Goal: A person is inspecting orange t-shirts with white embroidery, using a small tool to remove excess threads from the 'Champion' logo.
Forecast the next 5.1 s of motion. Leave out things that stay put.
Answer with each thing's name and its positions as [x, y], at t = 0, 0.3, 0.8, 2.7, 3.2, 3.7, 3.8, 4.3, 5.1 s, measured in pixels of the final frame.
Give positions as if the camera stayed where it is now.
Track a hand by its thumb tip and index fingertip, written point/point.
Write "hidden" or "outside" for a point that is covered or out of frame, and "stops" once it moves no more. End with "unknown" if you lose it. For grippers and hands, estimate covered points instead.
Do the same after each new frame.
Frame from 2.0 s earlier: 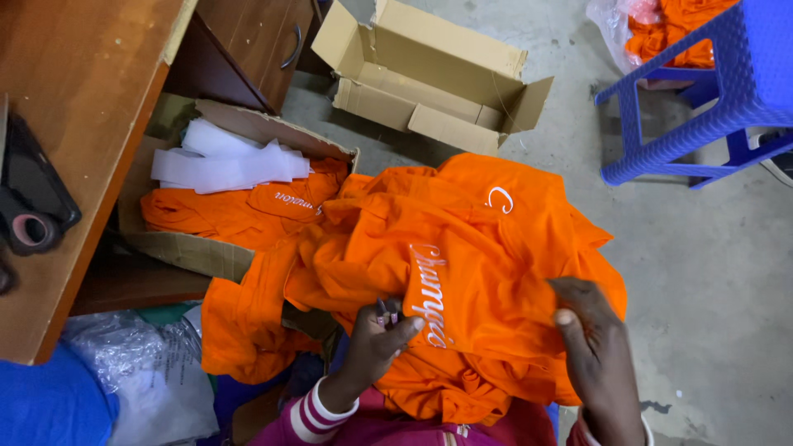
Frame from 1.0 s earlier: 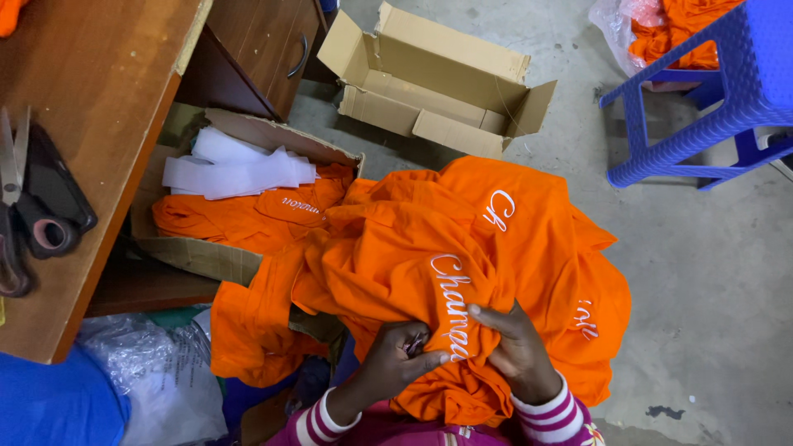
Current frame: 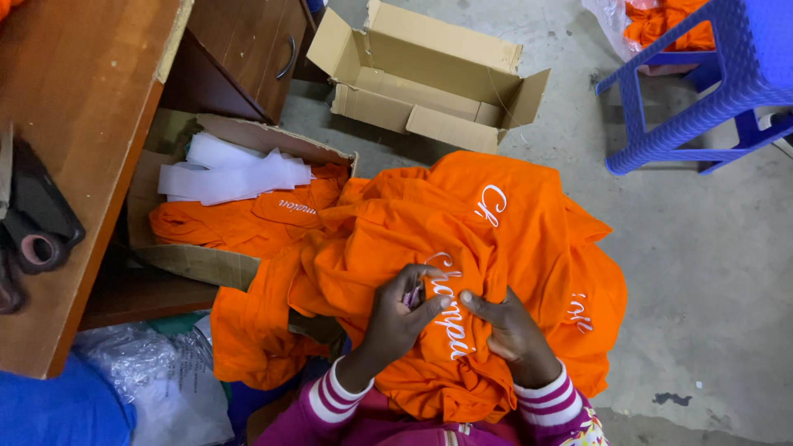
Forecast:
orange Champion t-shirt: [415, 260] [417, 262] [405, 261] [488, 209] stops
orange Champion t-shirt: [299, 204] [299, 204] [299, 204] [301, 207] [293, 191] [368, 250] [384, 266] [375, 258] [383, 235]
small thread snips: [413, 296] [377, 249] [295, 272] hidden [241, 196] hidden hidden hidden [132, 296]
left hand: [440, 296]/[434, 270] [410, 248]/[402, 242] [338, 271]/[327, 258] [304, 218]/[296, 207] [249, 186]/[248, 180] [484, 374]/[506, 367] [503, 409]/[525, 394] [423, 356]/[428, 336] [151, 269]/[150, 266]
right hand: [452, 302]/[447, 270] [449, 333]/[437, 294] [441, 327]/[435, 316] unknown

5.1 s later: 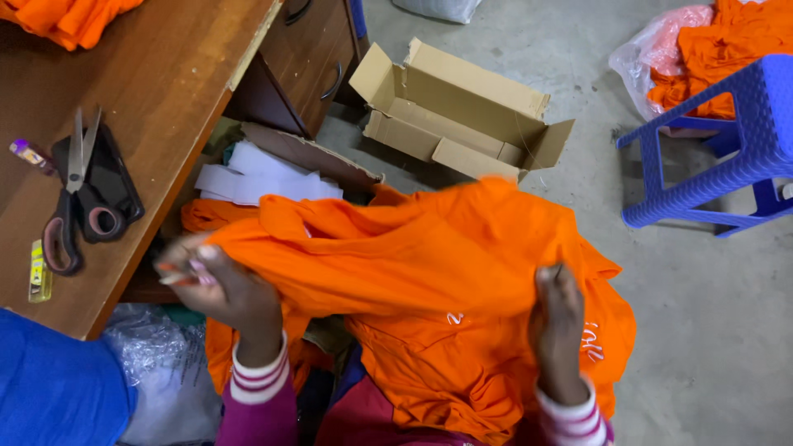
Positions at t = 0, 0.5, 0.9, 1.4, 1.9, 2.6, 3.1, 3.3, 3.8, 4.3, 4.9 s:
orange Champion t-shirt: [409, 254] [456, 275] [442, 269] [479, 259] [474, 271] [473, 255] stops
small thread snips: [192, 274] hidden hidden hidden hidden [477, 329] [482, 335] [480, 331] [475, 324] stops
left hand: [213, 252]/[211, 250] [495, 200]/[539, 182] [406, 309]/[422, 302] [483, 300]/[499, 278] [438, 302]/[458, 268] [475, 350]/[474, 316] [483, 353]/[475, 322] [480, 347]/[476, 319] stops
right hand: [542, 279]/[536, 294] [477, 397]/[484, 405] [466, 361]/[466, 317] [594, 277]/[586, 261] [529, 362]/[513, 341] [507, 318]/[504, 343] [504, 318]/[509, 349] [506, 317]/[514, 353] [510, 311]/[501, 332] [507, 314]/[511, 350] [508, 313]/[503, 341]

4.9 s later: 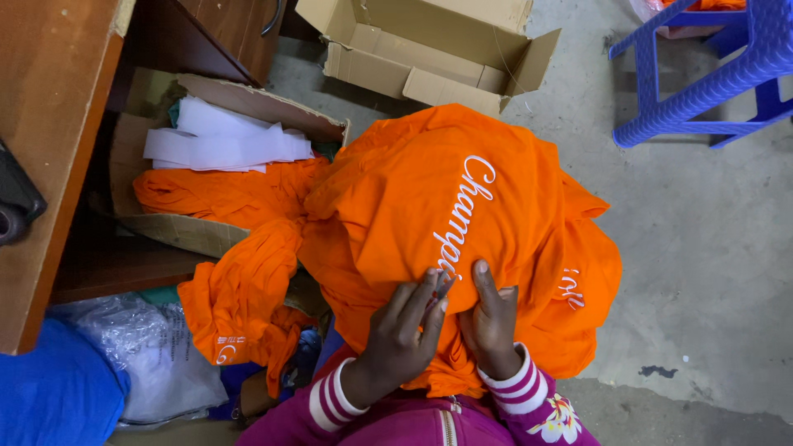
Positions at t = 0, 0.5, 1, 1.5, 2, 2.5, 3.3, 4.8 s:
orange Champion t-shirt: [437, 207] [436, 209] [436, 208] [436, 207] [436, 208] [438, 211] [441, 221] [415, 196]
small thread snips: [441, 289] [445, 292] [446, 293] [450, 289] [443, 287] [410, 254] [367, 212] hidden
left hand: [442, 310]/[437, 278] [445, 313]/[441, 282] [450, 315]/[440, 284] [448, 312]/[448, 287] [441, 309]/[436, 282] [432, 301]/[427, 272] [382, 219]/[377, 198] [230, 187]/[219, 180]
right hand: [481, 268]/[477, 299] [475, 281]/[468, 290] [470, 284]/[465, 285] [475, 278]/[463, 297] [474, 275]/[479, 311] [480, 273]/[466, 292] [538, 274]/[580, 282] [428, 252]/[448, 204]

